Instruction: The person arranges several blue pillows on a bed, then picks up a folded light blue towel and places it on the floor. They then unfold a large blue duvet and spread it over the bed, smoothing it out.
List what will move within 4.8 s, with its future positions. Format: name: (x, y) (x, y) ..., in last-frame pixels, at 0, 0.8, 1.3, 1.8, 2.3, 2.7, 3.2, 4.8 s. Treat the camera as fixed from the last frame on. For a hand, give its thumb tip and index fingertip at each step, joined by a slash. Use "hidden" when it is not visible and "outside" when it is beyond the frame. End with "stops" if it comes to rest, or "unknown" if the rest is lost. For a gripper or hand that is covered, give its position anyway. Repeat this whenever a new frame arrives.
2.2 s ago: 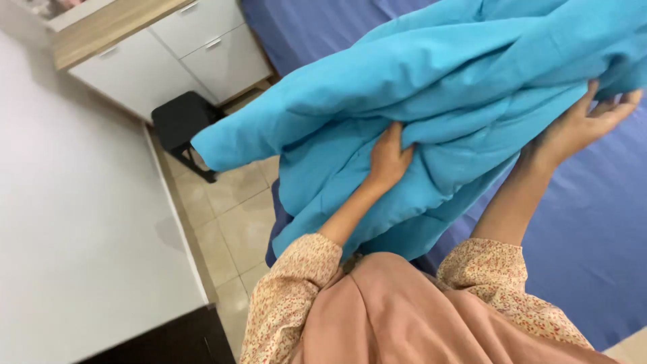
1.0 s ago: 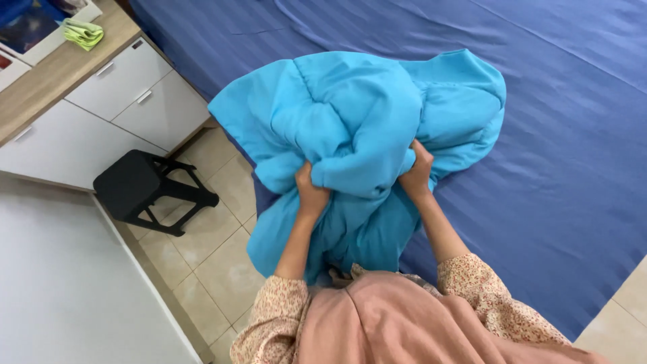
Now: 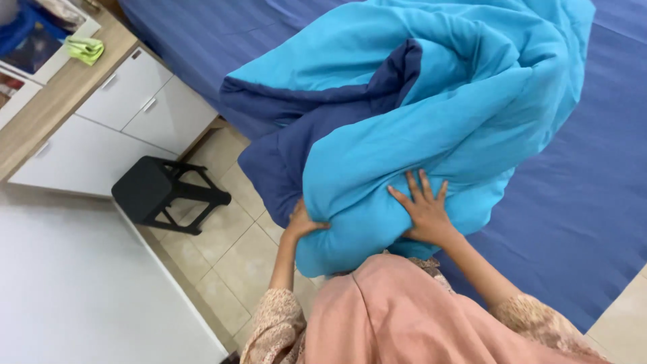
two-tone blue duvet: (409, 126) (450, 148) (452, 141) (417, 133) (423, 138) (448, 134) (458, 146) (486, 157)
left hand: (326, 222)/(306, 187) (493, 90)/(493, 65) (401, 201)/(396, 157) (303, 202)/(298, 199) (370, 76)/(363, 63) (349, 201)/(340, 169) (323, 189)/(319, 175) (386, 130)/(401, 108)
right hand: (399, 225)/(395, 184) (604, 122)/(646, 84) (528, 210)/(565, 187) (391, 170)/(391, 162) unknown

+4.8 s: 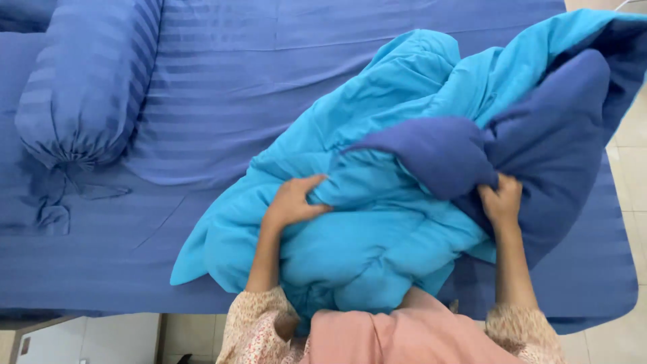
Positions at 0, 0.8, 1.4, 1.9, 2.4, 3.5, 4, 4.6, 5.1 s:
two-tone blue duvet: (425, 167) (415, 174) (405, 153) (418, 143) (431, 134) (421, 154) (411, 130) (416, 155) (415, 156)
left hand: (332, 205)/(328, 176) (345, 196)/(318, 172) (308, 115)/(308, 107) (278, 20)/outside (311, 186)/(311, 179) (350, 144)/(344, 112) (198, 169)/(186, 164) (350, 141)/(336, 98) (331, 137)/(326, 128)
right hand: (478, 181)/(481, 177) (415, 106)/(401, 80) (439, 61)/(436, 53) unknown

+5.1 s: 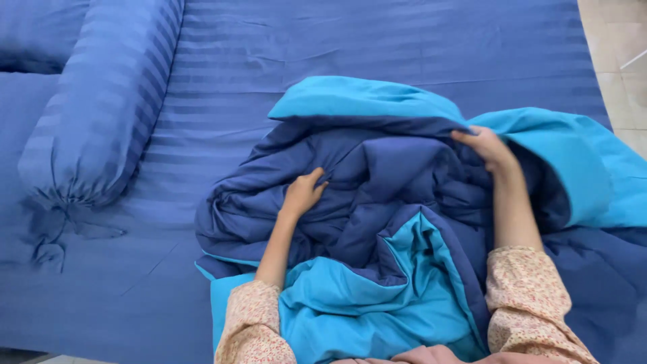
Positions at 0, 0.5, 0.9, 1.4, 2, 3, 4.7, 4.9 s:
two-tone blue duvet: (409, 207) (444, 199) (431, 212) (432, 218) (447, 216) hidden (331, 136) (352, 145)
left hand: (326, 183)/(322, 173) (324, 276)/(333, 256) (303, 119)/(292, 87) (308, 161)/(307, 155) (323, 219)/(316, 177) unknown
right hand: (453, 134)/(451, 134) outside (575, 246)/(579, 244) (535, 181)/(580, 162) (625, 178)/(639, 159) unknown

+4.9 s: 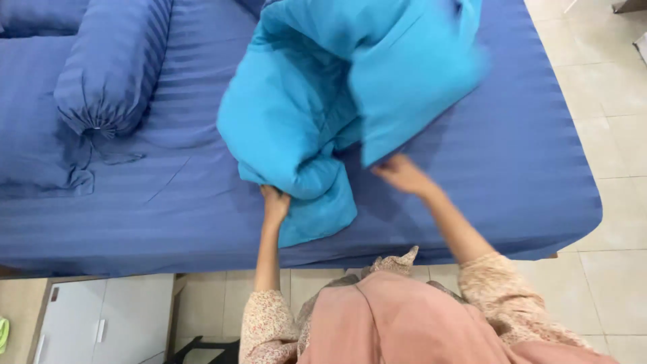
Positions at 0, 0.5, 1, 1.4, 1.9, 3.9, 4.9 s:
two-tone blue duvet: (339, 91) (351, 112) (297, 137) (321, 142) (324, 164) (379, 144) (363, 147)
left hand: (287, 184)/(268, 171) (292, 228)/(279, 223) (121, 304)/(122, 286) (252, 265)/(234, 258) (296, 256)/(279, 238) (170, 237)/(158, 231) (229, 252)/(208, 230)
right hand: (387, 169)/(385, 159) (320, 228)/(317, 198) (305, 107)/(291, 105) (286, 259)/(276, 247) (317, 293)/(311, 264) unknown

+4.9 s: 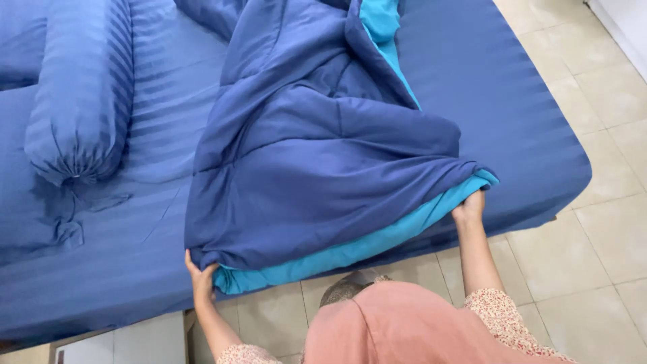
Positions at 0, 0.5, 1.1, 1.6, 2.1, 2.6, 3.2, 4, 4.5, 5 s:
two-tone blue duvet: (323, 142) (332, 56) (371, 98) (367, 120) (363, 119) (404, 100) (376, 132) (342, 113) (337, 106) (334, 112)
left hand: (218, 263)/(194, 246) (343, 113)/(331, 96) (227, 219)/(226, 208) (267, 189)/(237, 182) (255, 194)/(241, 205) (237, 182)/(219, 181) (249, 240)/(229, 251) (250, 123)/(220, 114) (246, 131)/(236, 132) (176, 164)/(174, 169)
right hand: (473, 172)/(467, 166) (436, 32)/(443, 26) (567, 162)/(555, 161) (504, 134)/(519, 134) (494, 155)/(502, 157) (591, 128)/(629, 126) (529, 188)/(553, 194) (406, 77)/(424, 45) (368, 142)/(378, 143) (424, 126)/(420, 127)

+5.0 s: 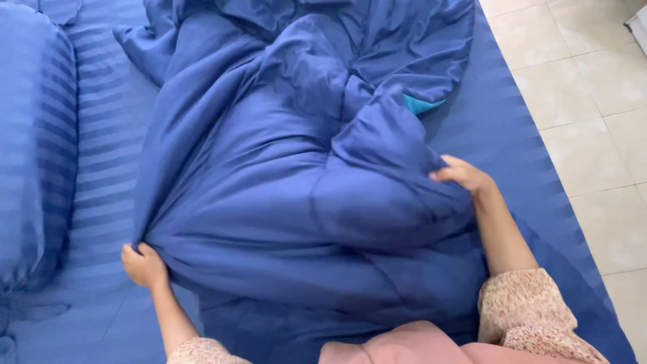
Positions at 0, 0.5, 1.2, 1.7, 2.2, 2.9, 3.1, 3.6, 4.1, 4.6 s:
two-tone blue duvet: (323, 167) (324, 173) (351, 140) (364, 140) (360, 137) (365, 112) (365, 111) (377, 80) (372, 118) (375, 155)
left hand: (144, 241)/(142, 245) (195, 230)/(188, 232) (158, 151)/(145, 151) (222, 197)/(212, 201) (250, 145)/(219, 133) (235, 122)/(231, 119) (238, 107)/(233, 110) (256, 109)/(226, 95) (241, 264)/(228, 269) (246, 283)/(223, 289)
right hand: (429, 179)/(425, 176) (348, 199)/(361, 183) (525, 5)/outside (493, 161)/(506, 150) (472, 68)/(484, 55) (455, 76)/(472, 73) (479, 37)/(486, 26) (518, 8)/outside (546, 203)/(578, 196) (560, 222)/(569, 219)

